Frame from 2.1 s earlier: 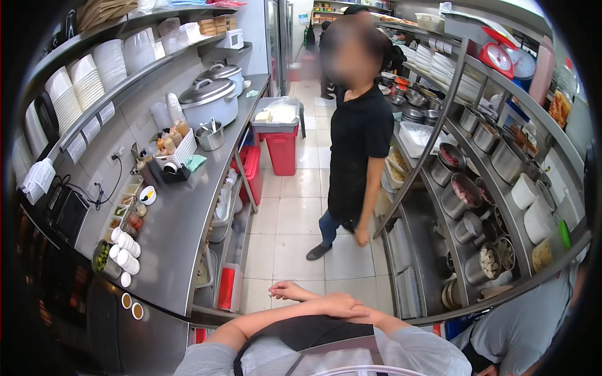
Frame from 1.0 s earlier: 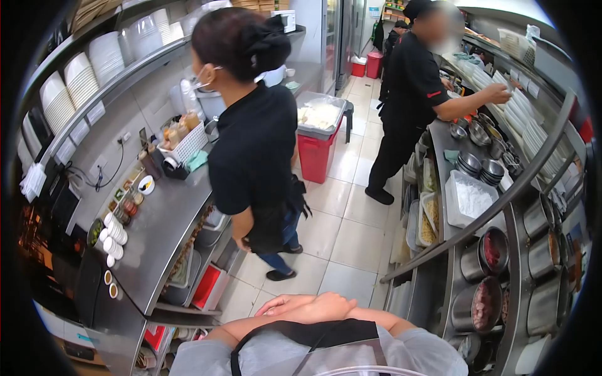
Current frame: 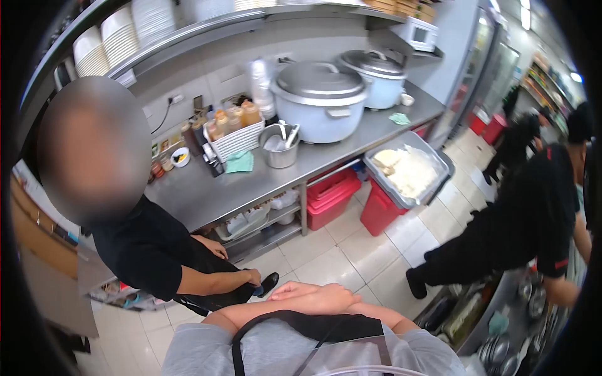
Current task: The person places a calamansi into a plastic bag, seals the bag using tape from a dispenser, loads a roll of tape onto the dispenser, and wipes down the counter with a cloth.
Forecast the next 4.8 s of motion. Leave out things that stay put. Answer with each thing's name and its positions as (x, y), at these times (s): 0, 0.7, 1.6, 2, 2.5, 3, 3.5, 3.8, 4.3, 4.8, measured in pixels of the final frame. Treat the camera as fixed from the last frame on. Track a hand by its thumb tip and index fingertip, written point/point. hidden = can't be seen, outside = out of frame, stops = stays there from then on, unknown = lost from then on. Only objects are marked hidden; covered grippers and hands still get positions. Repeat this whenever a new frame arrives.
clear plastic bag: hidden hidden (261, 70) (261, 69) (236, 123) (213, 140) (207, 186) (215, 186) (215, 188) (210, 190)
green calamansi: hidden hidden hidden hidden hidden hidden hidden hidden (122, 170) (121, 157)
left hand: (349, 305)/(351, 300) (265, 207)/(259, 200) (233, 134)/(228, 133) (231, 120)/(229, 119) (227, 112)/(219, 98) (187, 129)/(184, 129) (122, 168)/(123, 170) (121, 175)/(121, 176) (125, 167)/(124, 166) (118, 158)/(119, 155)
right hand: (272, 296)/(265, 304) (252, 150)/(251, 152) (255, 57)/(259, 59) (258, 40)/(258, 41) (230, 59)/(228, 61) (210, 111)/(212, 110) (188, 144)/(189, 144) (189, 146)/(190, 146) (186, 152)/(186, 151) (182, 154)/(181, 153)

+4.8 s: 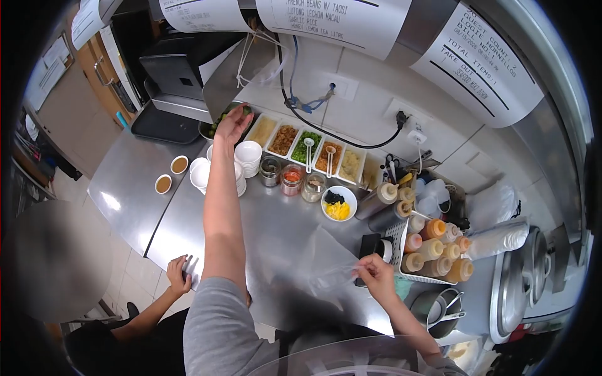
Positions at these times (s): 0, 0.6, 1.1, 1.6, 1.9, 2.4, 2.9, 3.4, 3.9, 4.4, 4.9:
clear plastic bag: (331, 261) (331, 247) stops
green calamansi: (246, 110) (356, 186) (417, 248) (425, 250) (422, 250) (426, 250) (386, 215) hidden hidden hidden hidden
mint green cloth: (401, 287) (401, 287) (401, 287) (401, 287) (401, 287) (401, 287) (401, 287) (401, 287) (389, 291) (391, 287) (395, 294)
left hand: (240, 109)/(246, 104) (353, 190)/(357, 175) (413, 255)/(417, 237) (420, 254)/(423, 236) (422, 255)/(424, 237) (424, 257)/(428, 241) (385, 220)/(384, 205) (217, 121)/(218, 119) (241, 121)/(237, 119) (245, 117)/(244, 114) (261, 120)/(262, 116)
right hand: (360, 267)/(360, 265) (391, 243)/(393, 229) (427, 257)/(430, 248) (435, 261)/(438, 253) (432, 255)/(432, 250) (433, 257)/(432, 252) (434, 300)/(434, 295) (412, 327)/(412, 323) (394, 292)/(395, 284) (380, 289)/(380, 281) (374, 271)/(370, 264)

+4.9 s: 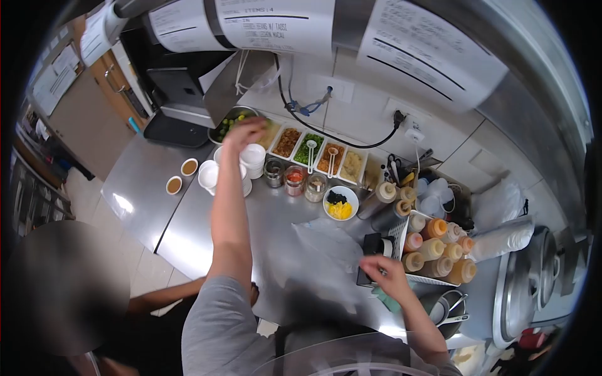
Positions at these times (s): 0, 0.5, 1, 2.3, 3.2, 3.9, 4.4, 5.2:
clear plastic bag: (329, 244) (329, 244) (321, 235) (357, 249) (391, 272) (386, 277) (425, 304) (421, 324)
green calamansi: hidden (397, 281) (392, 310) hidden hidden hidden hidden hidden
green calamansi: (264, 123) (332, 217) (393, 303) hidden hidden hidden hidden hidden
left hand: (262, 124)/(264, 120) (402, 303)/(404, 290) (356, 278)/(358, 272) (391, 291)/(391, 271) (396, 276)/(389, 276) (400, 290)/(396, 285) (429, 330)/(432, 322) (424, 339)/(423, 336)
right hand: (368, 268)/(365, 262) (405, 262)/(392, 255) (396, 295)/(386, 292) (388, 336)/(393, 329) (427, 336)/(417, 340) (394, 311)/(392, 304) (439, 316)/(438, 311) (433, 331)/(433, 328)

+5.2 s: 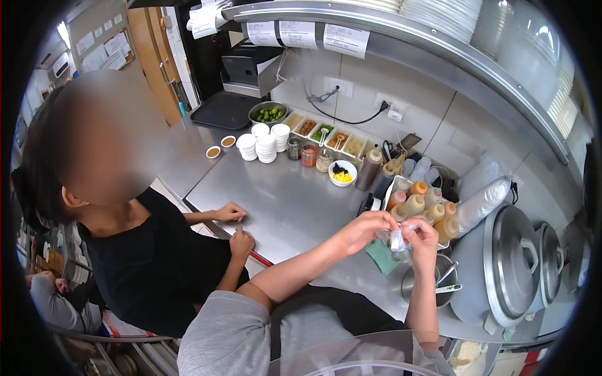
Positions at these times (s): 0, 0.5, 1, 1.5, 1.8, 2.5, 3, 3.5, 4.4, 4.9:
clear plastic bag: (397, 237) (406, 228) (313, 192) (319, 204) (319, 204) (319, 204) (319, 204) (320, 195) (353, 243) (356, 243)
green calamansi: hidden hidden (311, 207) (305, 209) (305, 209) (305, 209) (305, 209) (319, 223) (348, 253) (350, 253)
black tape dispenser: (371, 206) (371, 206) (371, 206) (371, 206) (374, 218) (371, 219) (370, 221) (374, 213) stops
strip of clear tape: hidden hidden hidden (366, 230) (367, 230) (366, 233) (351, 249) (369, 230) (355, 226) (360, 225)
left hand: (391, 222)/(392, 225) (399, 239)/(399, 245) (312, 196)/(309, 197) (368, 210)/(377, 202) (370, 205)/(380, 200) (370, 217)/(381, 206) (370, 218)/(380, 205) (327, 202)/(324, 186) (353, 224)/(353, 220) (359, 229)/(360, 219)
right hand: (404, 229)/(402, 226) (437, 187)/(434, 186) (367, 246)/(371, 243) (371, 235)/(369, 234) (371, 237)/(369, 236) (367, 241)/(364, 240) (354, 246)/(350, 248) (375, 235)/(375, 233) (357, 231)/(358, 226) (364, 229)/(366, 224)

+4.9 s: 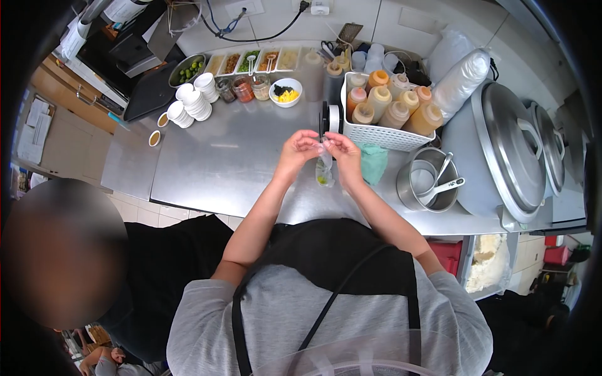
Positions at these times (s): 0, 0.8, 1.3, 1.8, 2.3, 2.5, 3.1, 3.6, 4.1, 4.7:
clear plastic bag: (324, 166) (320, 162) (320, 162) (320, 162) (320, 162) (325, 159) (317, 171) (325, 180) stops
green calamansi: (322, 180) (305, 176) (305, 176) (305, 176) (305, 176) (309, 178) (312, 183) (318, 185) stops
white order ticket: hidden outside (264, 21) (322, 116) (372, 128) (353, 176) (325, 161) (325, 156) (325, 159) (329, 162)
left hand: (320, 149)/(318, 136) outside (252, 24)/(214, 4) (314, 112)/(322, 101) (320, 148)/(320, 120) (317, 173)/(319, 147) (317, 153)/(319, 147) (320, 149)/(318, 139) (321, 153)/(314, 131) (328, 166)/(322, 142)
right hand: (327, 146)/(327, 140) (365, 106)/(365, 99) (369, 95)/(369, 87) (334, 100)/(332, 88) (371, 125)/(378, 124) (354, 169)/(358, 169) (326, 156)/(331, 153) (325, 142)/(333, 142) (327, 149)/(327, 146) (330, 157)/(334, 153)

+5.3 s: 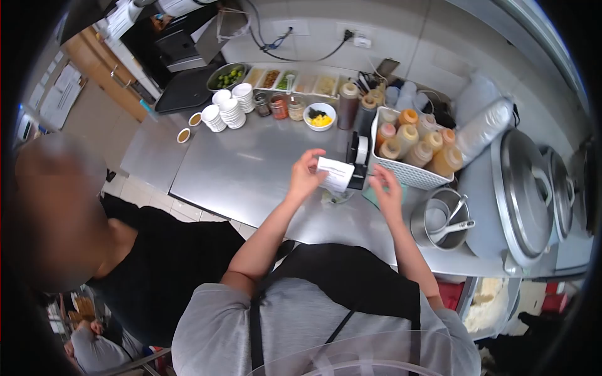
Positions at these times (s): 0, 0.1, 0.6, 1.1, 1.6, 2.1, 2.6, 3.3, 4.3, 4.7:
clear plastic bag: (335, 195) (319, 180) (255, 118) (254, 124) stops
green calamansi: (314, 188) (310, 185) (278, 156) (253, 133) stops
white order ticket: (334, 174) (316, 157) (253, 107) (248, 101) stops
black tape dispenser: (357, 161) (357, 161) (357, 161) (357, 160) (345, 166) (345, 165) (342, 165) (347, 169) stops
whitish tape roll: (362, 150) (362, 150) (362, 150) (362, 150) (345, 155) (350, 149) (342, 150) (345, 153) (315, 224) (261, 322)
black tape spool hub: hidden hidden hidden hidden (342, 158) (346, 152) (339, 153) (344, 154) (319, 211) (309, 234)
left hand: (325, 174)/(322, 153) (308, 158)/(303, 138) (261, 111)/(248, 100) (354, 149)/(364, 135) (334, 152)/(333, 146) (339, 142)/(339, 140) (332, 148)/(329, 147) (329, 141)/(332, 139) (303, 218)/(306, 224) (264, 329)/(247, 326)
right hand: (370, 180)/(373, 170) (382, 187)/(385, 180) (382, 204)/(386, 197) (381, 204)/(386, 197) (380, 204)/(385, 196) (381, 204)/(384, 197) (345, 157)/(353, 149) (354, 152)/(358, 147) (311, 211)/(313, 207) (250, 311)/(251, 312)

